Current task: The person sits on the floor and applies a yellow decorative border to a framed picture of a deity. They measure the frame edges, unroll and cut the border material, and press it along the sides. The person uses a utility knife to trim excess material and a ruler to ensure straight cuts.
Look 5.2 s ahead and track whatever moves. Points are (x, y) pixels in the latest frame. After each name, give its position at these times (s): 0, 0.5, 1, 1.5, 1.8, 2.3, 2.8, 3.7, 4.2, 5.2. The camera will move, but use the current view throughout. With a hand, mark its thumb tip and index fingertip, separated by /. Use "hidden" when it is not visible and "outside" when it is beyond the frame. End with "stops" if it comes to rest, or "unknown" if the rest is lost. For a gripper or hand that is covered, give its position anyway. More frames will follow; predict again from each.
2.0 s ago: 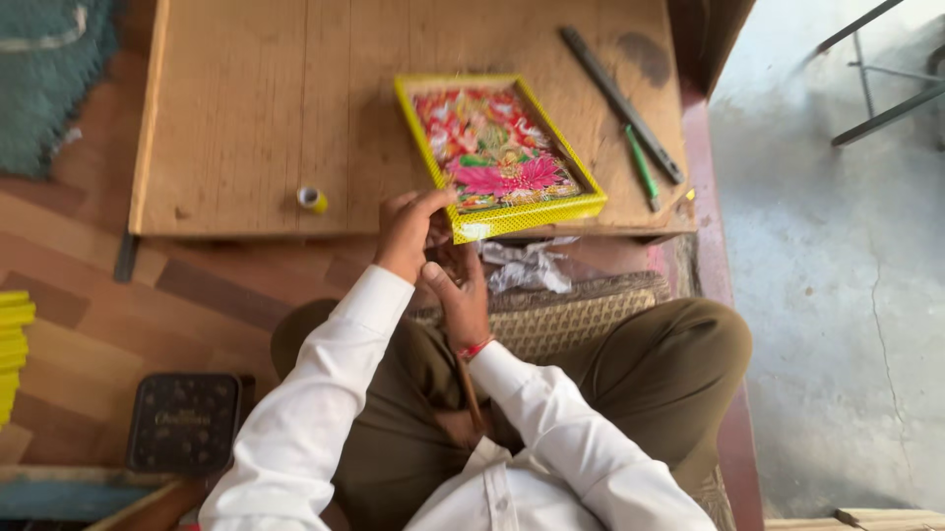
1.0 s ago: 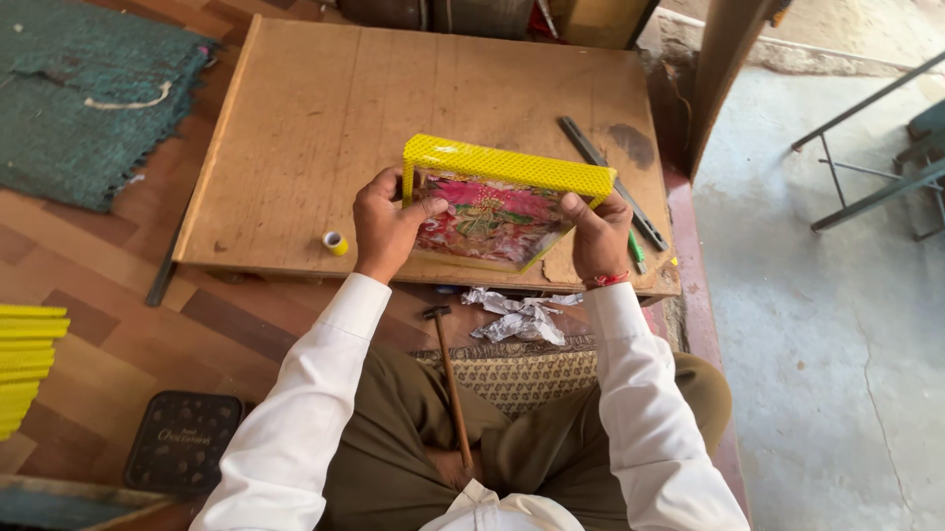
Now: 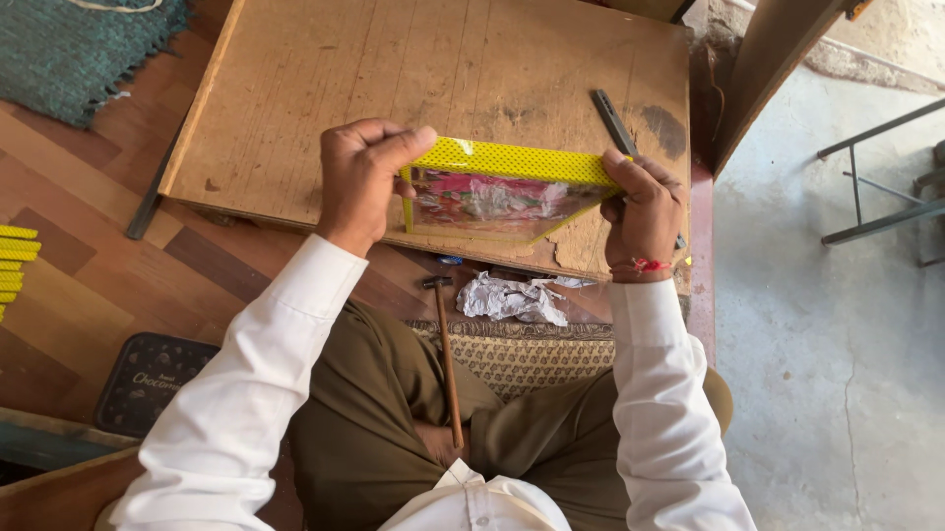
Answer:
red deity picture with yellow border: (505, 192) (493, 191) (466, 193) (469, 189) (466, 193) (520, 193) (516, 180) (525, 195) (476, 199) (457, 215)
left hand: (423, 136)/(420, 145) (420, 134)/(418, 149) (425, 144)/(424, 157) (426, 146)/(423, 153) (400, 141)/(404, 133) (467, 170)/(466, 150) (464, 126)/(421, 109) (440, 243)/(453, 230) (441, 190)/(439, 184) (421, 208)/(414, 202)
right hand: (617, 156)/(611, 165) (617, 153)/(611, 161) (502, 184)/(495, 161) (503, 178)/(506, 155) (500, 190)/(507, 170) (585, 184)/(593, 161) (597, 140)/(627, 127) (689, 191)/(673, 181) (528, 267)/(545, 249) (510, 282)/(516, 274)

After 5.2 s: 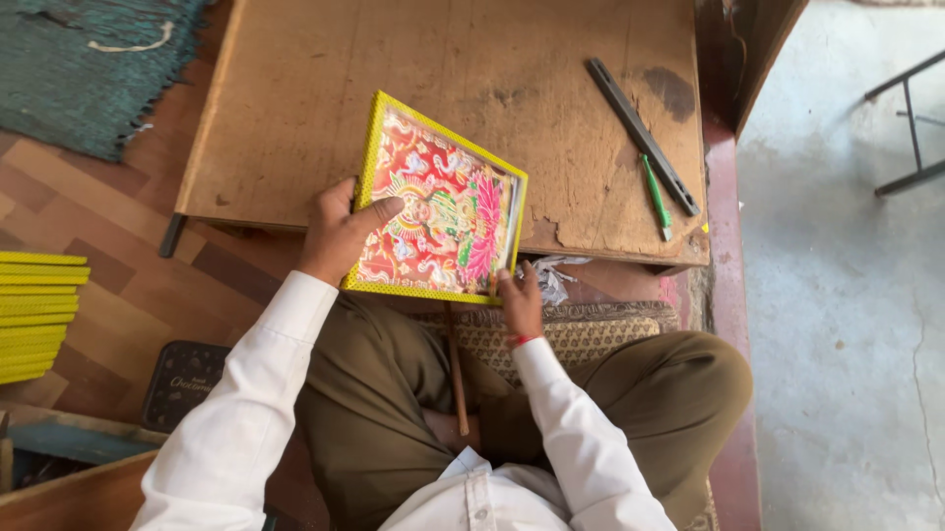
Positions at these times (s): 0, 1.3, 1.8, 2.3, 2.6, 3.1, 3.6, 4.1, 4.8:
blue deity picture in wooden frame: hidden outside outside outside outside outside outside (458, 198) (470, 186)
right hand: (504, 268)/(514, 259) (485, 294)/(491, 289) (479, 290)/(487, 288) (462, 270)/(471, 268) (461, 275)/(471, 273) (474, 272)/(479, 267) (506, 270)/(506, 266) (582, 268)/(585, 266) (596, 218)/(610, 206)

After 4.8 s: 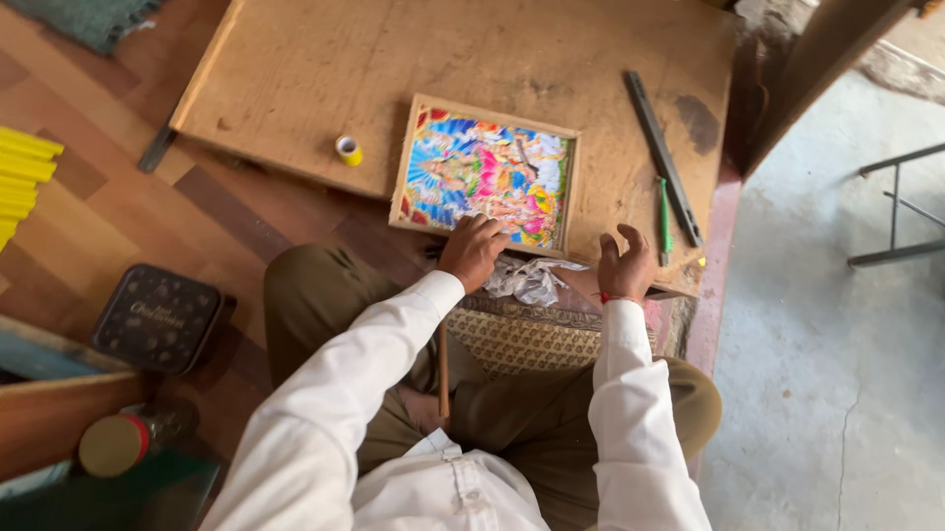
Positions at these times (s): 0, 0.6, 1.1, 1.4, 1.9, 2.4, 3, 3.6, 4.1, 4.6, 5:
blue deity picture in wooden frame: (487, 174) (466, 192) (466, 192) (466, 192) (466, 192) (466, 192) (466, 192) (492, 172) (486, 173) (489, 171) (491, 165)
clear glass pane: hidden hidden hidden hidden outside (171, 230) (490, 175) (493, 173) (486, 173) (489, 171) (492, 165)
left hand: (496, 237)/(510, 234) (241, 427)/(223, 401) outside outside outside outside (430, 198)/(396, 137) (422, 233)/(413, 184) (420, 234)/(412, 190) (424, 232)/(417, 190) (424, 227)/(418, 203)
right hand: (603, 235)/(619, 226) (517, 261)/(523, 252) unknown

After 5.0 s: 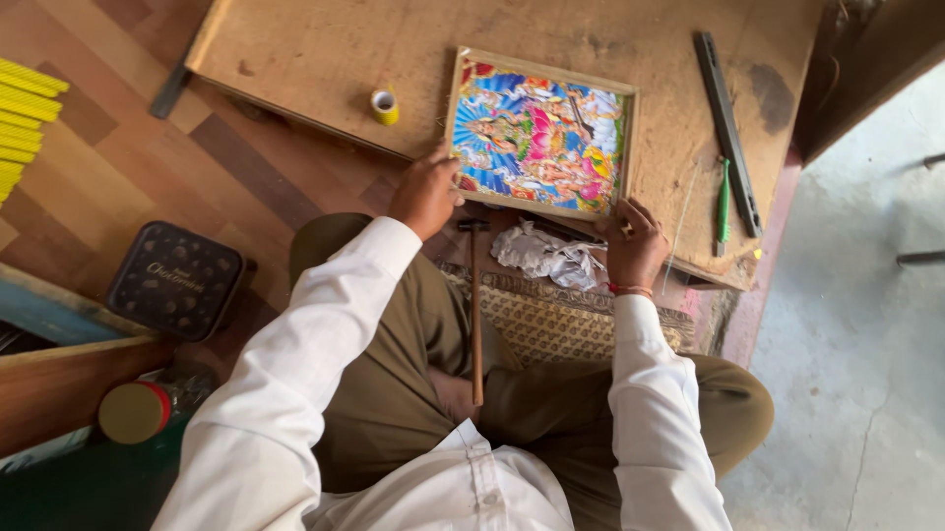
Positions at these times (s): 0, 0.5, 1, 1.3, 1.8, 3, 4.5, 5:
roll of yellow dotted tape: (385, 108) (385, 108) (512, 262) (516, 268) (517, 264) (402, 203) (422, 207) (423, 209)
left hand: (459, 200)/(456, 172) (405, 125)/(390, 100) (501, 266)/(503, 255) (505, 277)/(508, 265) (522, 287)/(504, 271) (428, 201)/(418, 194) (435, 197)/(423, 200) (439, 195)/(430, 200)
right hand: (603, 222)/(618, 203) (600, 236)/(619, 222) (551, 269)/(542, 248) (534, 280)/(528, 260) (533, 266)/(531, 265) (621, 232)/(621, 234) (622, 235)/(642, 236) (443, 235)/(450, 192)

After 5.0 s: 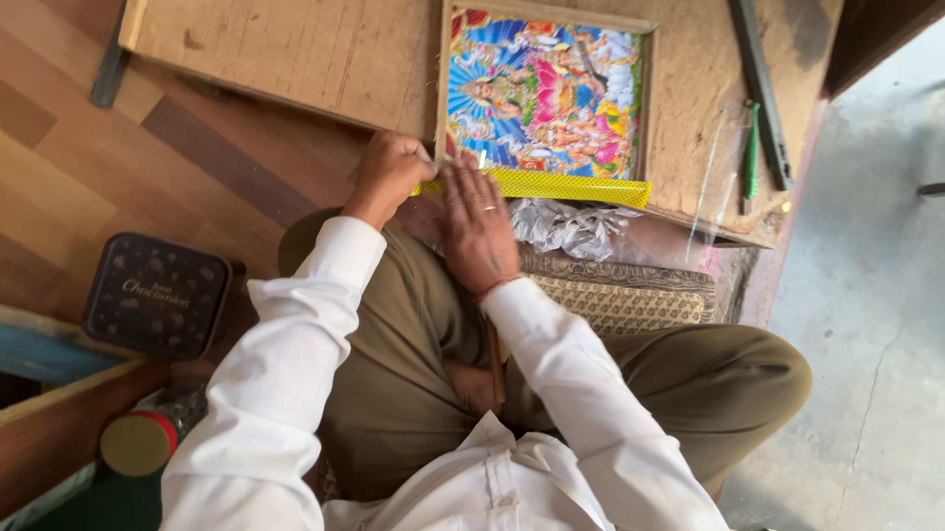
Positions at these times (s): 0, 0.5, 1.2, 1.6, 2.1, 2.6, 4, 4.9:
blue deity picture in wooden frame: (545, 96) (545, 96) (541, 101) (543, 99) (543, 101) (539, 106) (574, 123) (622, 125)
clear glass pane: (545, 96) (545, 96) (541, 101) (543, 99) (543, 101) (539, 106) (574, 123) (622, 125)
roll of yellow dotted tape: (421, 186) (411, 188) hidden hidden hidden hidden hidden (819, 121)
left hand: (438, 169)/(429, 176) (436, 171)/(426, 170) (481, 181)/(472, 138) (492, 185)/(481, 132) (490, 190)/(483, 135) (475, 153)/(448, 101) (519, 111)/(504, 140) (587, 107)/(617, 72)
right hand: (447, 215)/(451, 168) (566, 213)/(617, 176) (605, 192)/(636, 152) (604, 194)/(638, 152) (620, 194)/(636, 155) (628, 198)/(642, 146) (633, 143)/(629, 86) (635, 108)/(671, 32)

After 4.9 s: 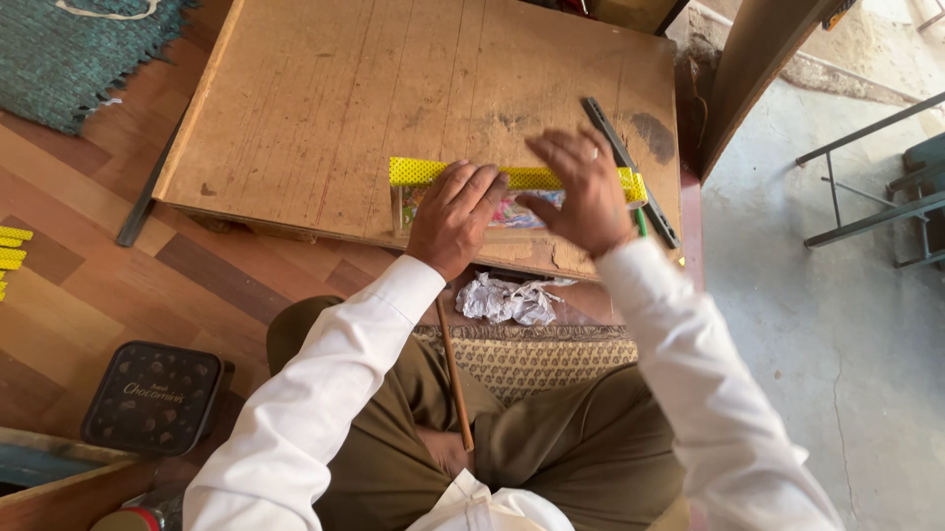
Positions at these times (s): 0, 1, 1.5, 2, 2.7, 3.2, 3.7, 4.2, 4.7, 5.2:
blue deity picture in wooden frame: (514, 207) (495, 206) (468, 208) (466, 208) (492, 202) (488, 225) (482, 215) (486, 212) (485, 212) (483, 220)
clear glass pane: (514, 207) (495, 206) (468, 208) (466, 208) (492, 202) (488, 225) (482, 215) (486, 212) (485, 212) (483, 220)
roll of yellow dotted tape: (633, 187) (638, 185) (626, 183) (625, 183) (616, 236) (609, 279) (527, 313) (526, 306) (453, 312) (388, 292)
left hand: (489, 199)/(502, 174) (438, 189)/(444, 166) (610, 196)/(611, 181) (611, 187)/(606, 179) (420, 179)/(406, 162) (463, 285)/(464, 283) (435, 209)/(421, 196) (516, 337)/(523, 322) (457, 320)/(451, 314) (404, 289)/(391, 275)
right hand: (522, 196)/(529, 148) (542, 195)/(563, 153) (631, 178)/(617, 174) (626, 174)/(620, 169) (601, 180)/(609, 152) (582, 234)/(580, 238) (537, 275)/(529, 277) (537, 273)/(525, 276) (535, 273)/(526, 277) (557, 292)/(555, 281)

